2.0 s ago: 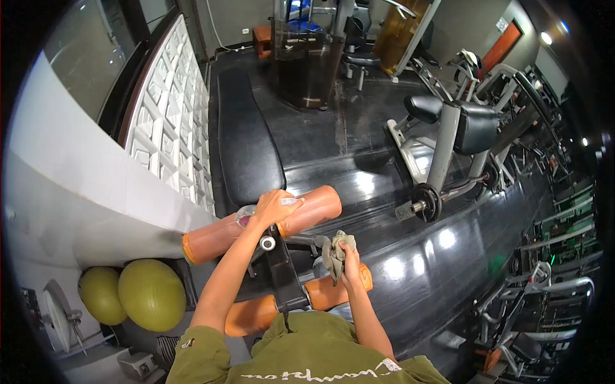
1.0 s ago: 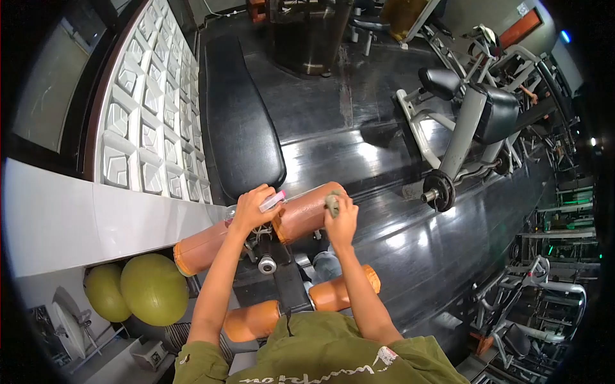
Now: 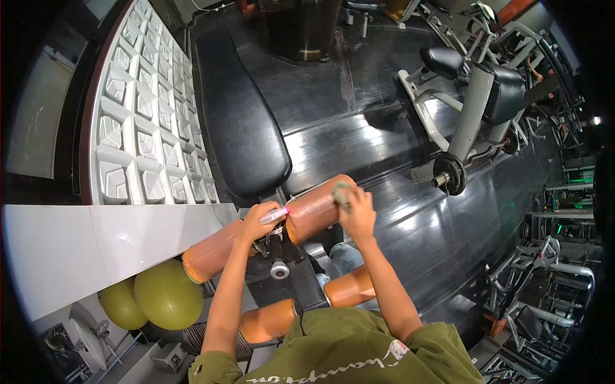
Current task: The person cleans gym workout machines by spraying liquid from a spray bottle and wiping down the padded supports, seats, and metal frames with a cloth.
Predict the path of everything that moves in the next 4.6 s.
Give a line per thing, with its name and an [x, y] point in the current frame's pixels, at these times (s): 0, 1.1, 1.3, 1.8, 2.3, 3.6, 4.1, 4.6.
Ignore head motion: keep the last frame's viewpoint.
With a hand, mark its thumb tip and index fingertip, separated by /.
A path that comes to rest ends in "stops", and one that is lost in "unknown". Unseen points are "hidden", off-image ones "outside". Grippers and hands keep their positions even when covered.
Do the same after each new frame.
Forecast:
clear spray bottle with pink nozzle: [259, 219] [270, 218] [270, 217] [270, 216] [273, 218] [260, 200] [263, 213] [264, 218]
grey-green cleaning cloth: [343, 196] [342, 220] [345, 221] [341, 222] [354, 219] [309, 212] [337, 189] [360, 185]
left hand: [285, 216]/[283, 209] [296, 217]/[283, 211] [297, 215]/[283, 209] [296, 215]/[283, 210] [298, 215]/[284, 209] [288, 199]/[284, 196] [291, 215]/[290, 208] [292, 225]/[292, 217]
right hand: [340, 203]/[342, 190] [337, 219]/[346, 212] [343, 213]/[352, 213] [352, 209]/[351, 209] [369, 205]/[370, 203] [310, 222]/[308, 207] [320, 191]/[322, 181] [342, 188]/[345, 178]

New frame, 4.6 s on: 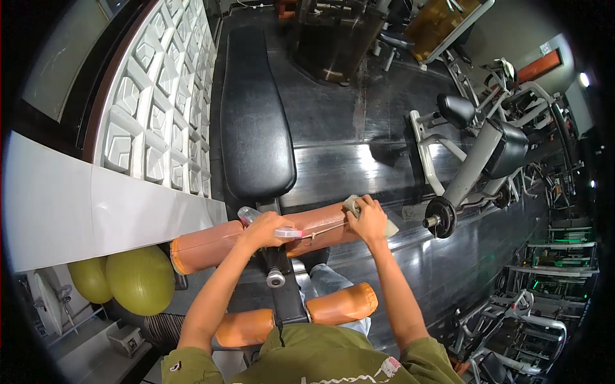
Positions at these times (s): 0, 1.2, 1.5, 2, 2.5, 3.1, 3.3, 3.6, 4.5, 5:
clear spray bottle with pink nozzle: [265, 225] [266, 223] [266, 226] [267, 236] [268, 235] [272, 219] [291, 223] [329, 234] [330, 244] [328, 245]
grey-green cleaning cloth: [363, 212] [318, 219] [345, 207] [336, 203] [316, 211] [318, 225] [342, 239] [370, 241] [351, 215] [362, 226]
left hand: [291, 237]/[293, 230] [293, 235]/[292, 224] [289, 236]/[290, 228] [282, 254]/[295, 243] [281, 255]/[295, 248] [300, 226]/[296, 221] [315, 232]/[309, 225] [355, 233]/[348, 230] [344, 227]/[341, 228] [343, 227]/[339, 229]
right hand: [346, 212]/[351, 203] [316, 224]/[318, 213] [339, 208]/[344, 203] [329, 203]/[333, 198] [315, 215]/[316, 208] [311, 230]/[314, 216] [338, 247]/[338, 235] [374, 231]/[374, 226] [351, 209]/[349, 209] [356, 231]/[360, 222]

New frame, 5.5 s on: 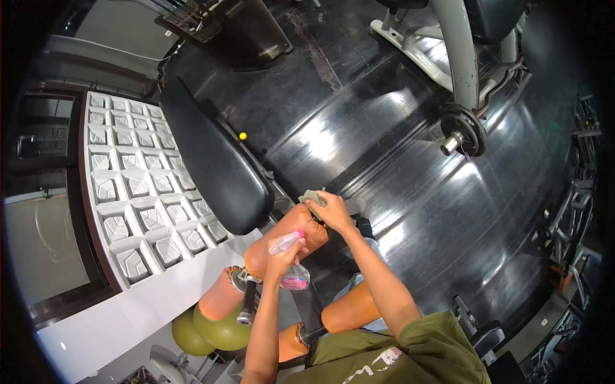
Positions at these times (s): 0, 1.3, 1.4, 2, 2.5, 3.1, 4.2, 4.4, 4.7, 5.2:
clear spray bottle with pink nozzle: [292, 263] [262, 367] [262, 371] outside outside [214, 330] [206, 325] [206, 326] [208, 320] [212, 316]
grey-green cleaning cloth: [314, 200] [333, 338] [328, 345] [304, 381] [284, 378] [249, 345] [229, 286] [211, 307] [230, 286] [217, 296]
left hand: [302, 236]/[304, 237] [278, 368]/[277, 361] [274, 372]/[275, 365] outside outside [213, 320]/[218, 319] [209, 317]/[210, 317] [208, 318]/[210, 318] [209, 309]/[209, 309] [214, 306]/[212, 308]
right hand: [308, 199]/[312, 195] [337, 335]/[334, 322] [335, 344]/[331, 331] [305, 381]/[300, 370] [288, 375]/[275, 369] [249, 340]/[246, 332] [228, 290]/[228, 282] [212, 310]/[207, 303] [230, 291]/[225, 282] [224, 303]/[216, 295]

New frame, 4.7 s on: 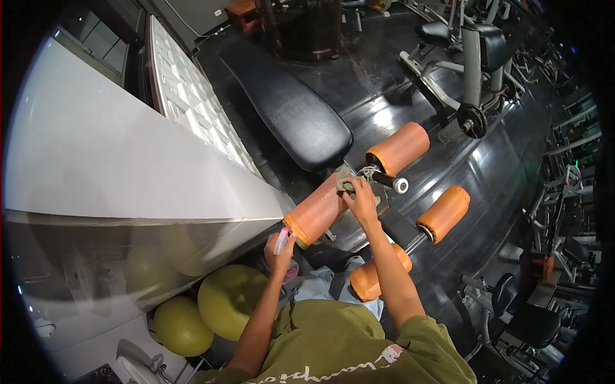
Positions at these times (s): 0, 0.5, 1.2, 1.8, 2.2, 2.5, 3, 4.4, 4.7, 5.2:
clear spray bottle with pink nozzle: [283, 253] [288, 249] [296, 255] [287, 242] [298, 252] [298, 252] [293, 251] [298, 257] [303, 260] [303, 240]
grey-green cleaning cloth: [347, 185] [321, 203] [340, 177] [345, 178] [329, 177] [314, 194] [339, 172] [314, 198] [331, 175] [339, 200]
left hand: [293, 232]/[288, 237] [299, 231]/[292, 236] [305, 237]/[299, 240] [299, 223]/[289, 227] [309, 235]/[300, 237] [308, 235]/[300, 238] [304, 234]/[295, 232] [311, 244]/[303, 225] [313, 251]/[309, 232] [314, 228]/[307, 221]
right hand: [342, 195]/[342, 181] [327, 214]/[323, 200] [337, 184]/[336, 172] [342, 185]/[342, 173] [329, 186]/[329, 175] [311, 205]/[310, 191] [338, 180]/[339, 169] [291, 206]/[294, 200] [325, 181]/[329, 174] [338, 210]/[340, 197]

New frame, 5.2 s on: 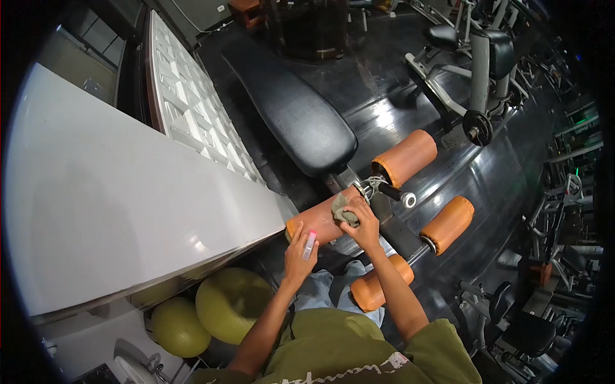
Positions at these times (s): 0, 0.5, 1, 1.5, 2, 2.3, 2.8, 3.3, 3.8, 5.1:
clear spray bottle with pink nozzle: [306, 252] [308, 266] [313, 277] [302, 259] [312, 274] [303, 266] [293, 252] [303, 273] [327, 286] [358, 327]
grey-green cleaning cloth: [344, 211] [349, 201] [327, 206] [328, 206] [302, 227] [333, 196] [337, 193] [335, 211] [415, 282] [423, 297]
left hand: [317, 240]/[310, 232] [317, 256]/[313, 246] [322, 267]/[319, 259] [314, 250]/[310, 242] [320, 268]/[316, 261] [314, 256]/[311, 254] [303, 239]/[298, 229] [316, 262]/[312, 261] [355, 283]/[344, 282] [385, 303]/[371, 307]
right hand: [342, 222]/[344, 208] [345, 208]/[347, 196] [330, 220]/[328, 206] [333, 217]/[330, 204] [305, 233]/[299, 221] [325, 198]/[326, 189] [331, 194]/[330, 187] [335, 221]/[336, 208] [414, 277]/[420, 269] [423, 293]/[425, 284]

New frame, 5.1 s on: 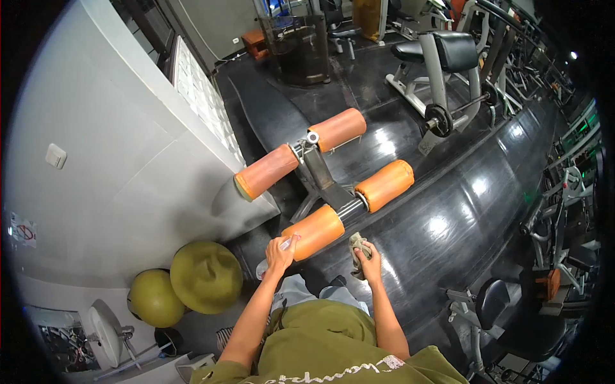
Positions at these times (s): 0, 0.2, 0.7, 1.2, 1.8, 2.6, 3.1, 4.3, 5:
clear spray bottle with pink nozzle: [275, 257] [269, 260] [267, 250] [276, 244] [275, 241] [272, 244] [268, 241] [271, 237] [273, 236]
grey-green cleaning cloth: [358, 253] [352, 253] [321, 226] [331, 219] [326, 222] [294, 247] [290, 238] [296, 236] [295, 242]
left hand: [298, 232]/[292, 244] [291, 237]/[284, 245] [283, 240]/[276, 238] [297, 243]/[289, 227] [294, 236]/[287, 234] [291, 248]/[288, 231] [288, 234]/[285, 232] [290, 230]/[286, 230] [291, 238]/[286, 230]
right hand: [355, 247]/[360, 241] [348, 246]/[353, 240] [317, 233]/[321, 222] [326, 227]/[330, 217] [319, 230]/[325, 219] [295, 255]/[297, 242] [288, 248]/[292, 235] [294, 244]/[298, 232] [295, 251]/[298, 237]

